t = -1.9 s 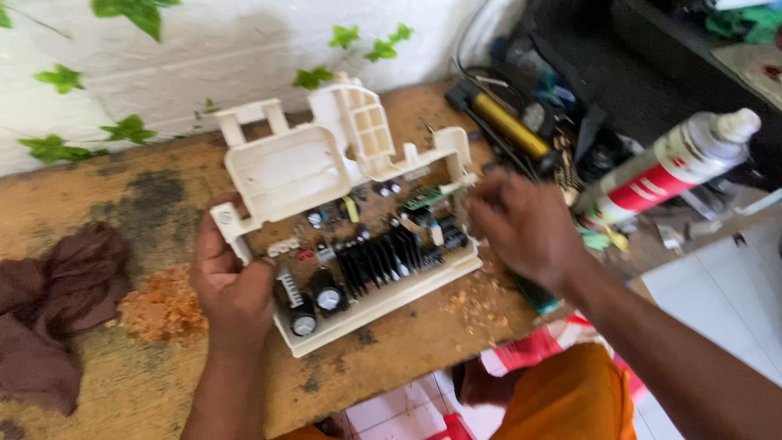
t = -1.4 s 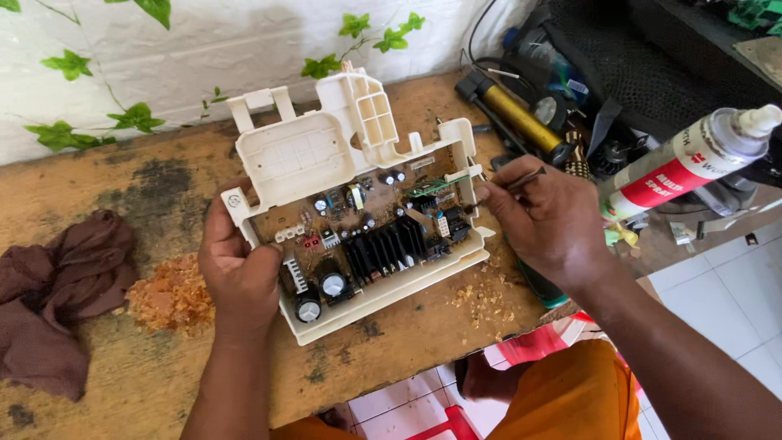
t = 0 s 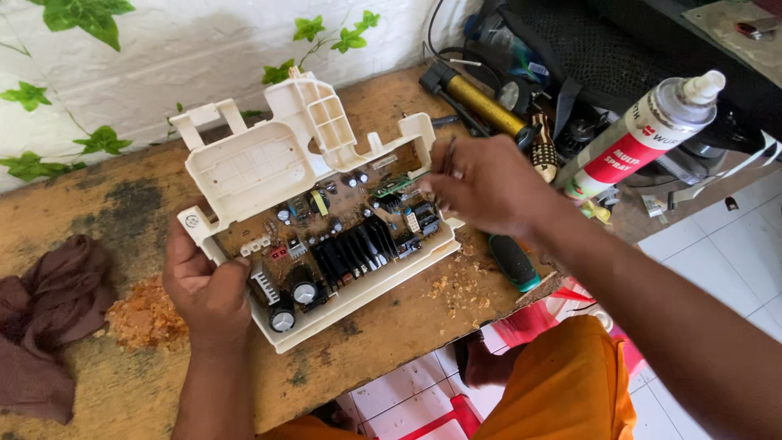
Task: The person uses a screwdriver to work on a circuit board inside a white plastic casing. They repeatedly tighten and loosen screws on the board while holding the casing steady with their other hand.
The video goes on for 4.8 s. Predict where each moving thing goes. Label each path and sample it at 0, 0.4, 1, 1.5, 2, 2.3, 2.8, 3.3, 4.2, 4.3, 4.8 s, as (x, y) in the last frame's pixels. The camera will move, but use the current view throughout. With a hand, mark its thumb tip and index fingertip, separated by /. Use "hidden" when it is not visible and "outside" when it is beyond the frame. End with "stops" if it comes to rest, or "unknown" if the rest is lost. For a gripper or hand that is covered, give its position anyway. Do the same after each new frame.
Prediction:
thin metal flat-tipped tool: (446, 169) (484, 217) (485, 210) (470, 234) (458, 236) (453, 218) (440, 216) (448, 234) (495, 206) (485, 205) (459, 200)
left hand: (245, 263)/(204, 205) (247, 261)/(208, 204) (248, 260)/(207, 201) (253, 260)/(223, 207) (251, 264)/(223, 208) (253, 263)/(214, 203) stops
right hand: (426, 181)/(430, 195) (466, 216)/(462, 228) (468, 207)/(462, 214) (464, 243)/(450, 227) (479, 274)/(474, 232) (491, 244)/(462, 217) (476, 238)/(489, 264) (473, 248)/(459, 245) (467, 203)/(454, 200) (461, 204)/(451, 195) (450, 209)/(425, 200)

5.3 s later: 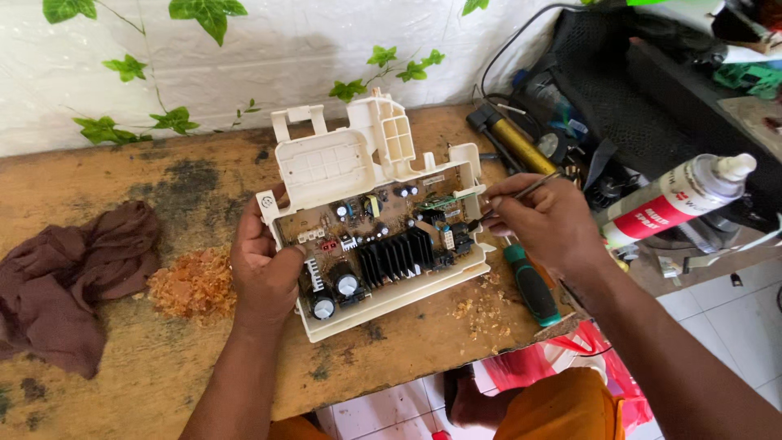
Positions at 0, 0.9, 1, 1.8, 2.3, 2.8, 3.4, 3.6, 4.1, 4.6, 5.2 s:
thin metal flat-tipped tool: (513, 199) (512, 200) (500, 221) (511, 226) (506, 205) (499, 252) (523, 215) (517, 237) (508, 235) (517, 225) (516, 231)
right hand: (499, 199)/(487, 194) (498, 204)/(483, 198) (498, 216)/(486, 211) (484, 224)/(475, 219) (492, 207)/(479, 202) (503, 246)/(484, 245) (498, 219)/(487, 216) (505, 233)/(490, 226) (510, 233)/(495, 223) (497, 225)/(486, 217) (494, 227)/(482, 220)

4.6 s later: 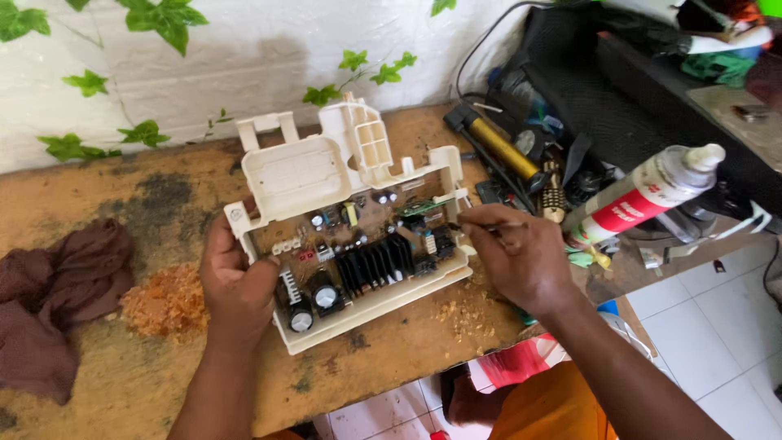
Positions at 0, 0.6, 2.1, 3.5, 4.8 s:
thin metal flat-tipped tool: (491, 226) (492, 232) (476, 211) (484, 227) (498, 219)
right hand: (472, 227)/(460, 219) (470, 229)/(458, 223) (457, 218)/(450, 221) (472, 226)/(455, 227) (477, 227)/(467, 224)

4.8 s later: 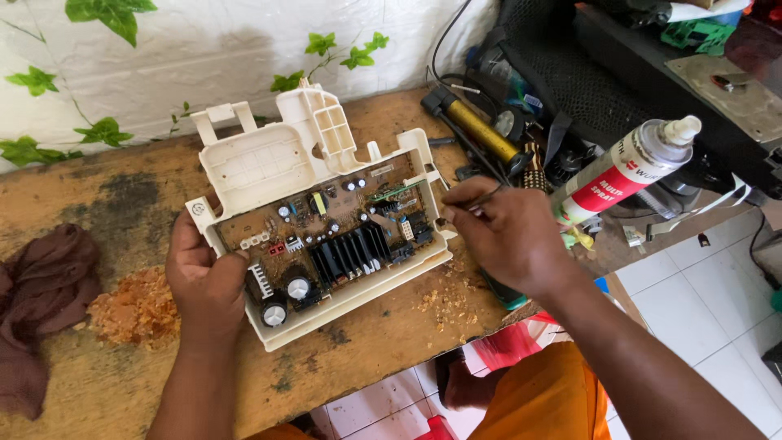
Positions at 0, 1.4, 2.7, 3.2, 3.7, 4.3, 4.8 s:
thin metal flat-tipped tool: (474, 204) (478, 243) (467, 241) (471, 240) (469, 242) (469, 231) (470, 217)
right hand: (453, 214)/(442, 211) (455, 248)/(436, 237) (458, 244)/(438, 245) (466, 250)/(440, 254) (461, 247)/(439, 249) (470, 239)/(452, 238) (453, 238)/(443, 240)

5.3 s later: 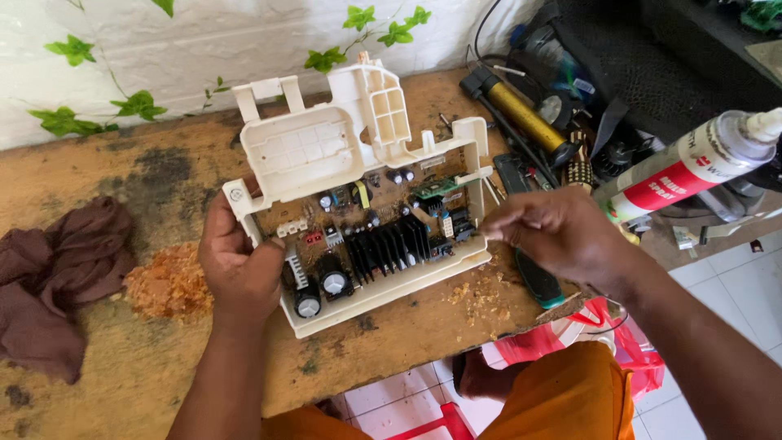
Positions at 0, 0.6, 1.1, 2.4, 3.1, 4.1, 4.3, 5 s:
thin metal flat-tipped tool: (501, 229) (521, 224) (515, 203) (527, 233) (524, 195) (521, 200) (506, 210) (513, 209)
right hand: (493, 229)/(479, 231) (501, 236)/(483, 235) (496, 222)/(481, 227) (507, 228)/(512, 223) (515, 200)/(520, 188) (497, 191)/(505, 200) (488, 207)/(490, 203) (490, 207)/(492, 210)

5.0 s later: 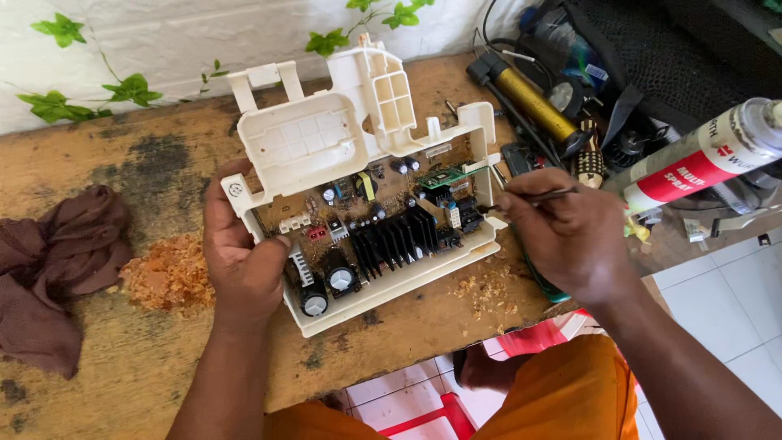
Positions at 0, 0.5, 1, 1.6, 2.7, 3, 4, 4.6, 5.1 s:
thin metal flat-tipped tool: (528, 199) (512, 175) (544, 221) (535, 229) (529, 207) (521, 224) (496, 239) (476, 217) (494, 232)
right hand: (503, 197)/(505, 200) (489, 177)/(496, 189) (515, 217)/(514, 217) (517, 223)/(518, 210) (525, 198)/(534, 170) (549, 233)/(543, 236) (537, 272)/(536, 267) (530, 229)/(541, 244) (544, 255)/(535, 248)

